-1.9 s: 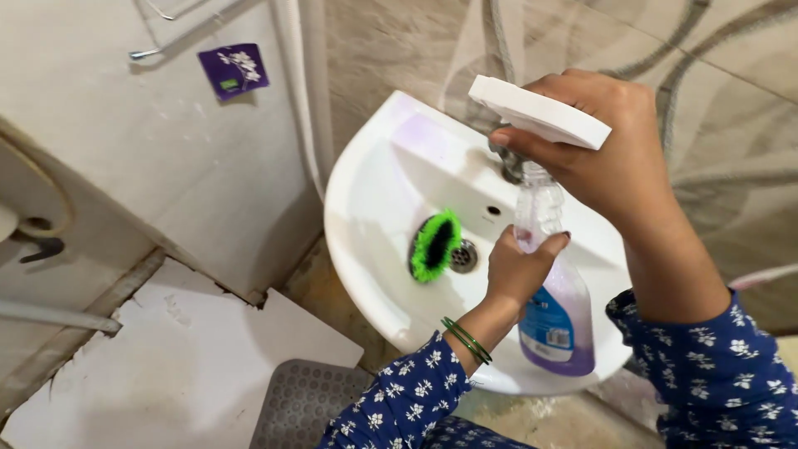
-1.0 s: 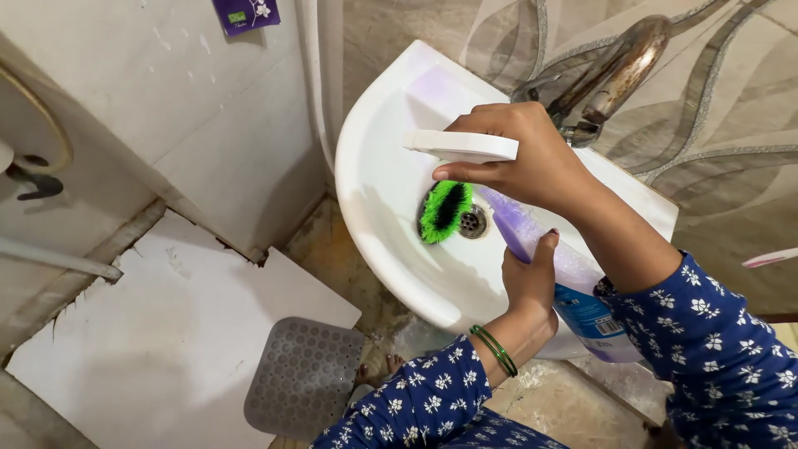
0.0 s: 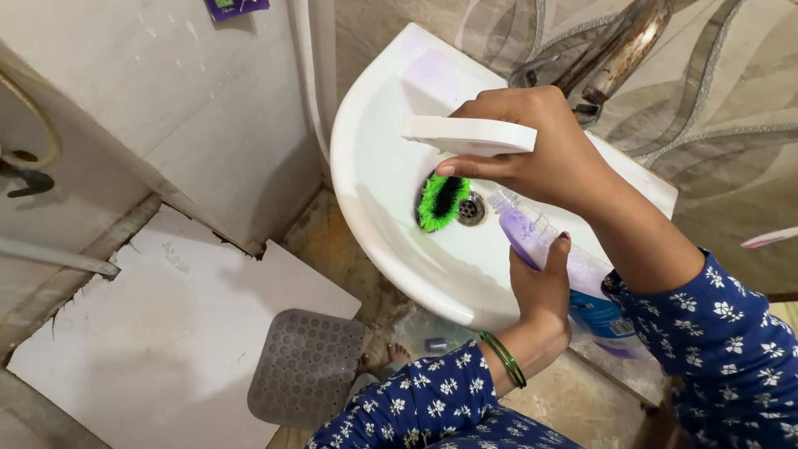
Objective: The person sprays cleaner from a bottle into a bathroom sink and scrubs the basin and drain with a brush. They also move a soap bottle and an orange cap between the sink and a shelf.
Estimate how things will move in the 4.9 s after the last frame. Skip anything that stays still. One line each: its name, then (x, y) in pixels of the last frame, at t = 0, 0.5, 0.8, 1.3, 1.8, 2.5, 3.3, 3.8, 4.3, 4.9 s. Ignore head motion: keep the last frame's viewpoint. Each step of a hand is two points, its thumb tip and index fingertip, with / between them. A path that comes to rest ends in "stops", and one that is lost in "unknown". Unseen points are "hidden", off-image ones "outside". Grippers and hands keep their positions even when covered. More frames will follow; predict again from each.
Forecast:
clear bottle of purple cleaner: (574, 272) (565, 280) (562, 282) (544, 264) (593, 255) (609, 228) (603, 234) (598, 220) (602, 224) (625, 261)
white trigger spray head: (474, 136) (445, 156) (439, 158) (445, 139) (699, 84) (781, 142) (739, 186) (685, 128) (694, 135) (754, 165)
left hand: (567, 237)/(540, 227) (559, 253)/(534, 242) (551, 251)/(531, 242) (540, 233)/(515, 222) (627, 256)/(578, 218) (651, 245)/(618, 197) (640, 248)/(618, 208) (628, 220)/(596, 187) (631, 228)/(603, 188) (647, 268)/(638, 205)
right hand: (442, 172)/(457, 136) (415, 195)/(431, 165) (412, 199)/(427, 166) (415, 176)/(430, 142) (638, 106)/(652, 85) (724, 159)/(735, 125) (699, 204)/(731, 162) (694, 232)/(708, 176) (742, 217)/(768, 124) (674, 206)/(640, 167)

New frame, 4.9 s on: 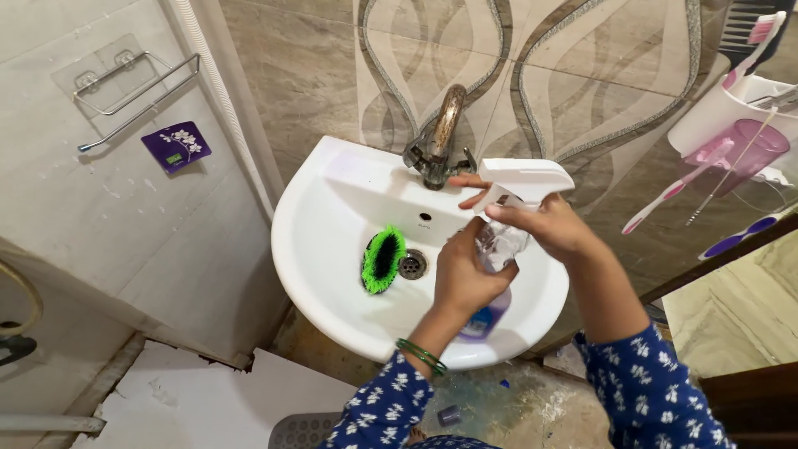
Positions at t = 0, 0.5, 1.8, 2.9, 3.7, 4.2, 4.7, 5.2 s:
clear bottle of purple cleaner: (494, 272) (500, 284) (588, 375) (550, 382) (560, 388) (595, 271) (587, 277) (578, 381)
white trigger spray head: (524, 181) (533, 178) (597, 292) (486, 301) (491, 287) (715, 157) (781, 136) (509, 244)
left hand: (522, 271)/(501, 224) (500, 317)/(510, 252) (605, 404)/(585, 356) (558, 375)/(529, 330) (558, 369)/(531, 358) (492, 371)/(488, 313) (526, 369)/(498, 285) (590, 412)/(575, 370)
right hand: (489, 223)/(463, 201) (497, 227)/(478, 210) (558, 302)/(552, 302) (470, 327)/(476, 316) (480, 318)/(476, 311) (586, 173)/(574, 169) (701, 156)/(691, 150) (486, 268)/(481, 274)

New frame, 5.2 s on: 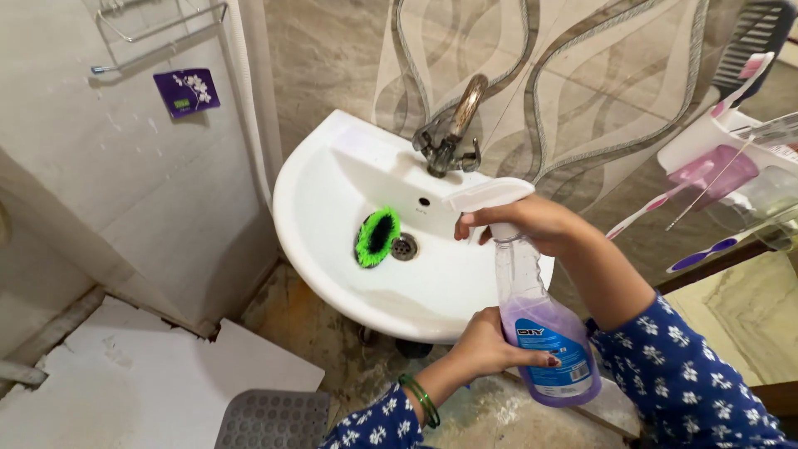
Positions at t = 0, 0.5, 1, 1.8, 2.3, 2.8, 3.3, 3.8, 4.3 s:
clear bottle of purple cleaner: (542, 331) (536, 334) (537, 336) (529, 335) (521, 324) (529, 341) (527, 349) (524, 329) (518, 329)
white trigger spray head: (493, 196) (465, 214) (462, 221) (465, 221) (458, 216) (464, 234) (497, 231) (560, 241) (561, 220)
left hand: (550, 363)/(539, 331) (542, 358)/(536, 326) (542, 363)/(539, 328) (533, 364)/(534, 331) (526, 355)/(524, 323) (530, 367)/(530, 338) (526, 369)/(524, 340) (515, 258)/(524, 237) (525, 230)/(540, 204)
right hand: (470, 217)/(463, 225) (453, 247)/(455, 249) (458, 251)/(450, 253) (454, 253)/(455, 255) (450, 243)/(446, 247) (453, 261)/(451, 263) (479, 261)/(480, 266) (549, 279)/(525, 272) (550, 255)/(528, 250)

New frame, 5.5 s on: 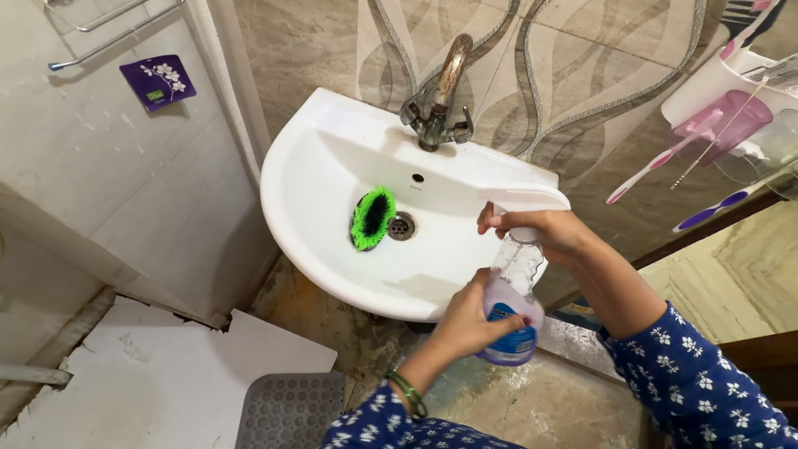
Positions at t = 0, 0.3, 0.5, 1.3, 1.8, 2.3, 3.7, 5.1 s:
clear bottle of purple cleaner: (512, 306) (530, 317) (532, 315) (524, 319) (526, 323) (526, 325) (540, 346) (552, 115)
white trigger spray head: (526, 202) (511, 206) (512, 208) (519, 212) (523, 211) (520, 215) (511, 228) (619, 15)
left hand: (518, 321)/(493, 273) (537, 320)/(514, 285) (535, 320)/(516, 286) (472, 220)/(472, 194) (478, 210)/(478, 198) (475, 200)/(472, 212) (540, 353)/(534, 313) (508, 216)/(492, 192)
right hand: (495, 223)/(488, 222) (491, 235)/(487, 232) (491, 235)/(488, 237) (489, 236)/(486, 239) (493, 236)/(490, 239) (491, 240)/(487, 243) (482, 256)/(493, 267) (573, 53)/(596, 49)

